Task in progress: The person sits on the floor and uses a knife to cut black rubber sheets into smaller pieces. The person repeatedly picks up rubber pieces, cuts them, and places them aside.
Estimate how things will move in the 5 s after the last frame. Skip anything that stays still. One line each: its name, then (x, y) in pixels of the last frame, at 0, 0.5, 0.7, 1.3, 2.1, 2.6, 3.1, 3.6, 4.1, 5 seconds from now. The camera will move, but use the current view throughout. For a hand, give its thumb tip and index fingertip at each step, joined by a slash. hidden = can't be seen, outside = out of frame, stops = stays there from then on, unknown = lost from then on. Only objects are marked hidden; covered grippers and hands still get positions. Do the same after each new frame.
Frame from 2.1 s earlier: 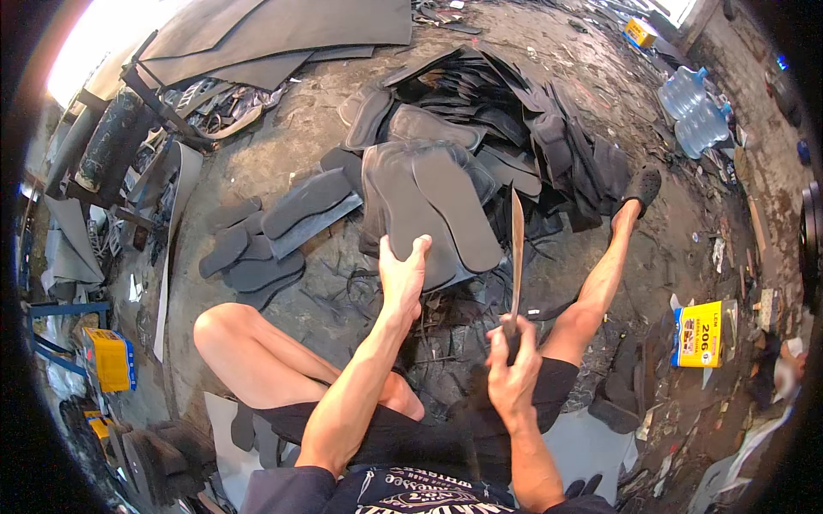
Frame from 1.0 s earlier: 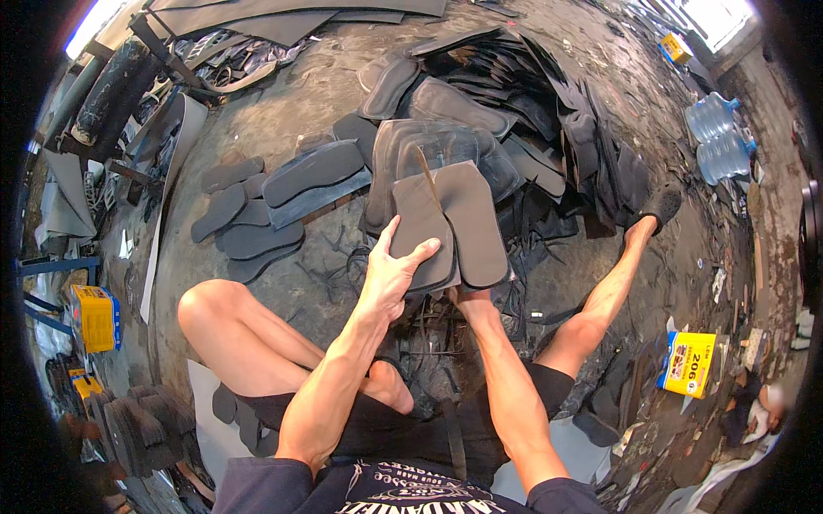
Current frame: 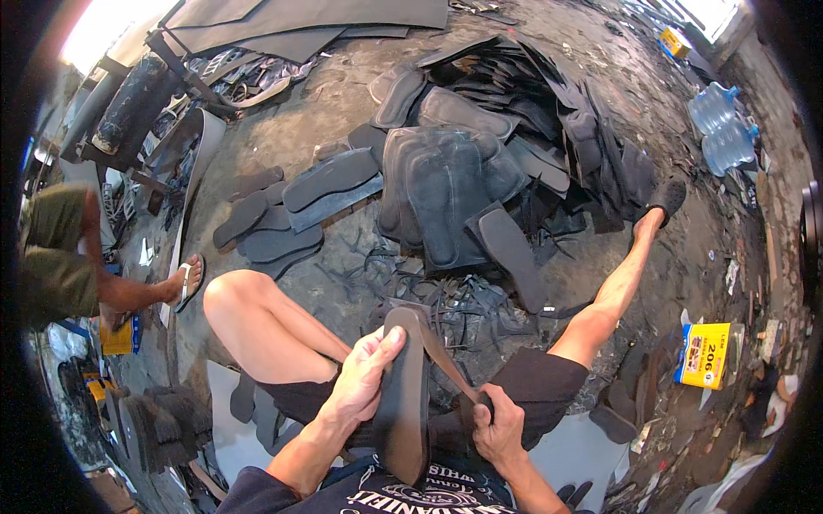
long knife with dark handle: (450, 366) (436, 343) (446, 352) (383, 254) (325, 293) (427, 236) (426, 341) (426, 289) (428, 293) (371, 291)
black rubber sole piece: (405, 392) (413, 411) (424, 420) (305, 264) (299, 292) (371, 303) (393, 338) (383, 355) (394, 383) (308, 248)
left hand: (399, 332)/(418, 332) (432, 372)/(441, 376) (457, 392)/(457, 387) (331, 283)/(331, 277) (318, 334)/(314, 314) (395, 354)/(376, 329) (362, 272)/(377, 273) (411, 349)/(406, 313) (443, 376)/(439, 349) (322, 289)/(332, 279)
right hand: (473, 400)/(481, 387) (506, 376)/(514, 366) (490, 360)/(500, 361) (432, 329)/(437, 328) (362, 338)/(373, 339) (397, 330)/(405, 305) (450, 381)/(453, 375) (486, 348)/(478, 359) (482, 340)/(478, 364) (411, 344)/(412, 340)

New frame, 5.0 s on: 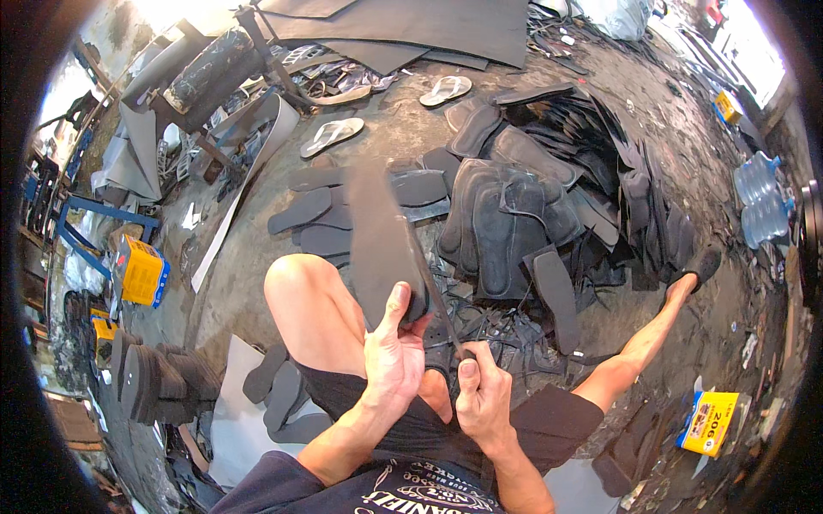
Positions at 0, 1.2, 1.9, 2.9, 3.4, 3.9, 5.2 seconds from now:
long knife with dark handle: (437, 302) (383, 286) (645, 294) (625, 508) (545, 370) (526, 343) (551, 381)
black rubber sole piece: (383, 251) (360, 298) (553, 281) (642, 460) stops
black rubber sole piece: (554, 296) (554, 296) hidden (556, 302) (547, 299) (528, 310) (519, 353)
left hand: (393, 291)/(401, 284) (374, 357)/(369, 336) (478, 311)/(493, 344) (542, 305)/(526, 306) (516, 285)/(519, 287) (506, 317)/(505, 311) (543, 366)/(526, 342)
right hand: (467, 356)/(462, 355) (413, 322)/(417, 327) (576, 317)/(575, 311) (626, 490)/(618, 486) (562, 398)/(538, 400) (530, 367)/(527, 365) (563, 402)/(550, 405)

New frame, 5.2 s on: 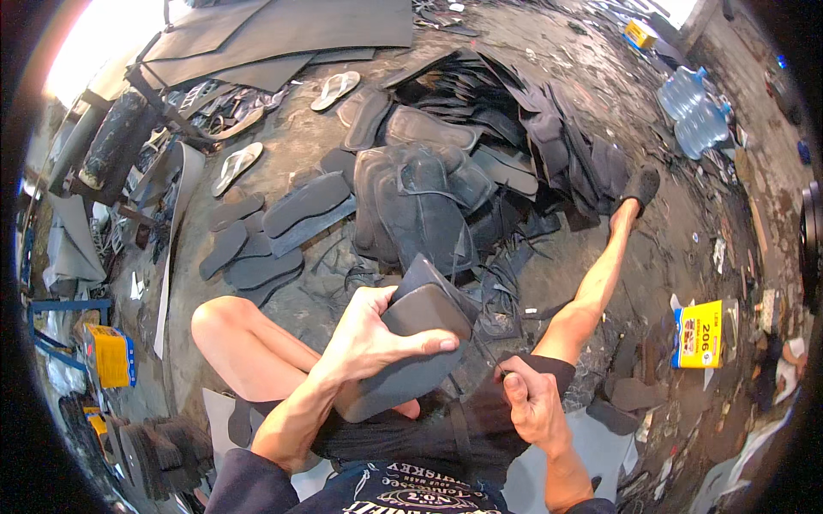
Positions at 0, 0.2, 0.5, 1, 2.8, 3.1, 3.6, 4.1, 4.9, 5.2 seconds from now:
long knife with dark handle: (489, 353) (433, 290) (497, 275) (380, 363) (424, 373) (381, 341) (482, 214) (394, 359) (470, 288) (640, 371)
black rubber sole piece: (405, 344) (412, 395) (267, 201) (262, 297) (376, 427) (382, 421) (282, 237) (259, 310) (378, 304) (638, 333)
left hand: (459, 345)/(441, 323) (464, 411)/(450, 372) (269, 262)/(267, 253) (301, 313)/(297, 311) (393, 367)/(405, 371) (408, 380)/(417, 376) (262, 301)/(275, 293) (321, 311)/(333, 305) (384, 343)/(392, 328) (430, 256)/(391, 257)
right hand: (504, 373)/(499, 377) (497, 346)/(482, 361) (518, 322)/(483, 349) (420, 402)/(425, 402) (455, 409)/(462, 390) (458, 381)/(469, 376) (510, 262)/(477, 305) (411, 392)/(421, 373) (448, 361)/(451, 350) (622, 360)/(613, 359)

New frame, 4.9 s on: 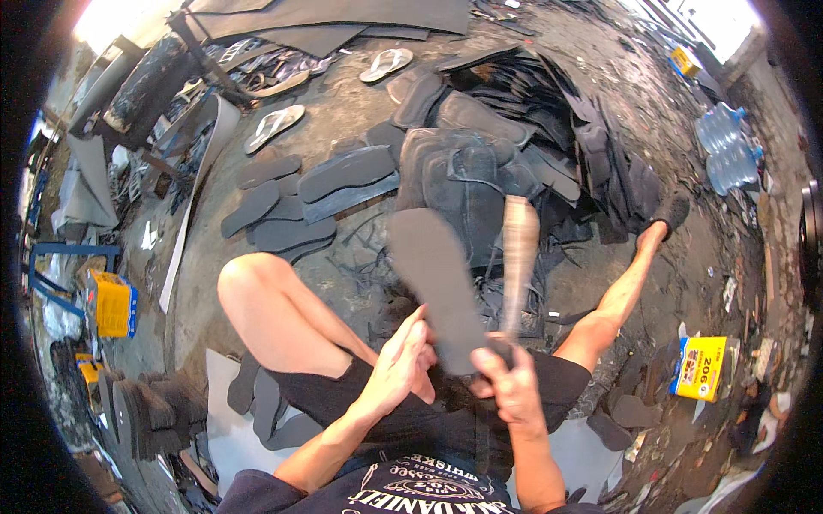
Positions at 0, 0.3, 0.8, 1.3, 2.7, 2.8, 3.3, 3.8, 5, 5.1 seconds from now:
long knife with dark handle: (516, 283) (647, 391) (604, 295) (526, 259) (334, 256) (322, 243) (397, 317) (461, 292) (442, 331) (434, 332)
black rubber sole piece: (437, 285) (653, 354) (648, 410) hidden hidden hidden hidden hidden hidden hidden
black rubber sole piece: (449, 205) (448, 203) (485, 214) (393, 274) (317, 293) (320, 293) (332, 298) (422, 322) (468, 412) (477, 412)
black rubber sole piece: (487, 204) (485, 203) (510, 197) (446, 251) (385, 250) (384, 249) (393, 250) (538, 255) stops
left hand: (424, 325)/(429, 311) (472, 244)/(430, 239) (462, 259)/(455, 234) (414, 295)/(388, 279) (356, 314)/(329, 292) (356, 313)/(330, 291) (373, 316)/(344, 294) (395, 316)/(399, 310) (469, 361)/(468, 363) (479, 364)/(474, 364)
right hand: (485, 352)/(485, 341) (633, 378)/(623, 375) (601, 339)/(557, 331) (486, 309)/(481, 304) (392, 330)/(384, 301) (386, 324)/(379, 295) (371, 267)/(370, 256) (438, 379)/(441, 350) (496, 341)/(510, 354) (489, 336)/(508, 352)

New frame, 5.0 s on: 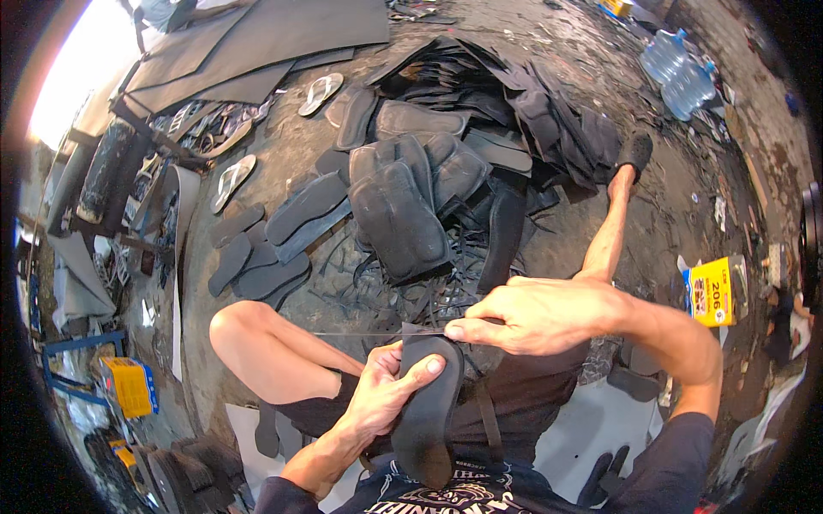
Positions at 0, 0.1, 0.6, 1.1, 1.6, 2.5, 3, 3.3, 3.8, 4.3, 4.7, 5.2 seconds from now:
long knife with dark handle: (405, 334) (399, 336) (417, 239) (376, 345) (358, 286) (419, 289) (424, 313) (487, 250) (390, 349) (442, 263) (646, 359) (521, 266)
black rubber sole piece: (427, 405) (438, 404) (284, 269) (262, 308) (290, 324) (385, 375) (373, 382) (321, 305) (265, 308) (377, 283) (656, 324) (659, 325)
black rubber sole piece: (503, 234) (503, 234) (503, 234) (503, 234) (503, 234) (503, 234) (503, 234) (503, 234) (503, 234) (503, 234) (502, 225) (433, 228)
left hand: (438, 356)/(445, 357) (449, 357)/(452, 357) (316, 298)/(315, 289) (324, 328)/(322, 314) (350, 355)/(343, 334) (404, 321)/(405, 315) (438, 371)/(428, 352) (316, 308)/(307, 293) (311, 322)/(306, 315) (387, 322)/(389, 314) (504, 271)/(481, 255) (441, 248)/(445, 259)
right hand: (453, 331)/(484, 339) (445, 328)/(483, 337) (458, 295)/(452, 317) (417, 375)/(428, 372) (344, 289)/(354, 294) (455, 334)/(456, 344) (477, 349)/(487, 362) (508, 289)/(487, 330) (425, 386)/(429, 382) (443, 336)/(442, 329) (637, 344)/(625, 344) (534, 307)/(497, 327)

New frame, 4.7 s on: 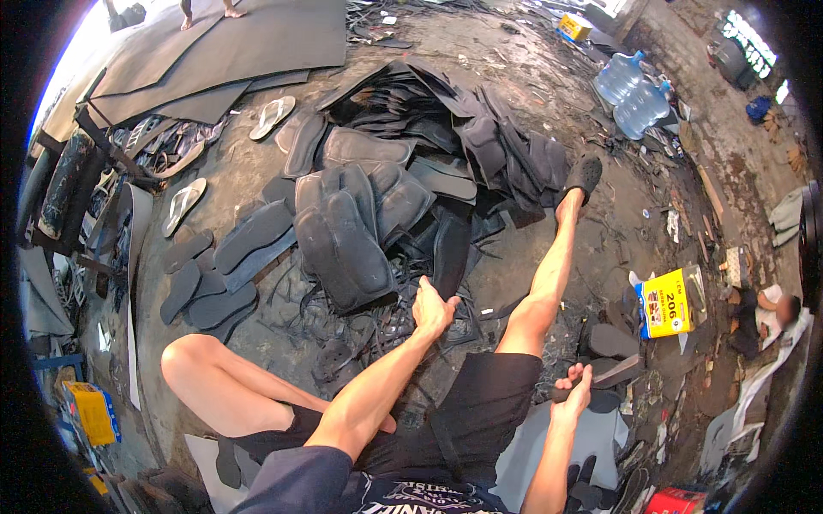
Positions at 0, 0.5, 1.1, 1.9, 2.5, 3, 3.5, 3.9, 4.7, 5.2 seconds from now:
long knife with dark handle: (602, 378) (467, 296) (399, 354) (523, 238) (420, 342) (392, 284) (397, 299) (385, 306) (273, 333) (247, 256)
black rubber sole piece: (450, 254) (380, 261) (345, 287) (445, 281) (368, 345) (368, 358) (411, 413) (225, 294) (215, 353) (231, 361)
left hand: (453, 299)/(430, 284) (387, 280)/(392, 291) (346, 297)/(357, 302) (396, 352)/(392, 374) (350, 284)/(360, 290) (396, 329)/(388, 318) (452, 406)/(436, 376) (263, 325)/(257, 318) (277, 391)/(271, 376) (288, 405)/(290, 393)
right hand: (591, 364)/(579, 365) (481, 336)/(446, 356) (431, 377)/(436, 378) (465, 268)/(472, 267) (432, 353)/(428, 354) (447, 333)/(446, 347) (460, 334)/(455, 358) (423, 342)/(415, 368) (318, 363)/(335, 373) (274, 282)/(285, 316)

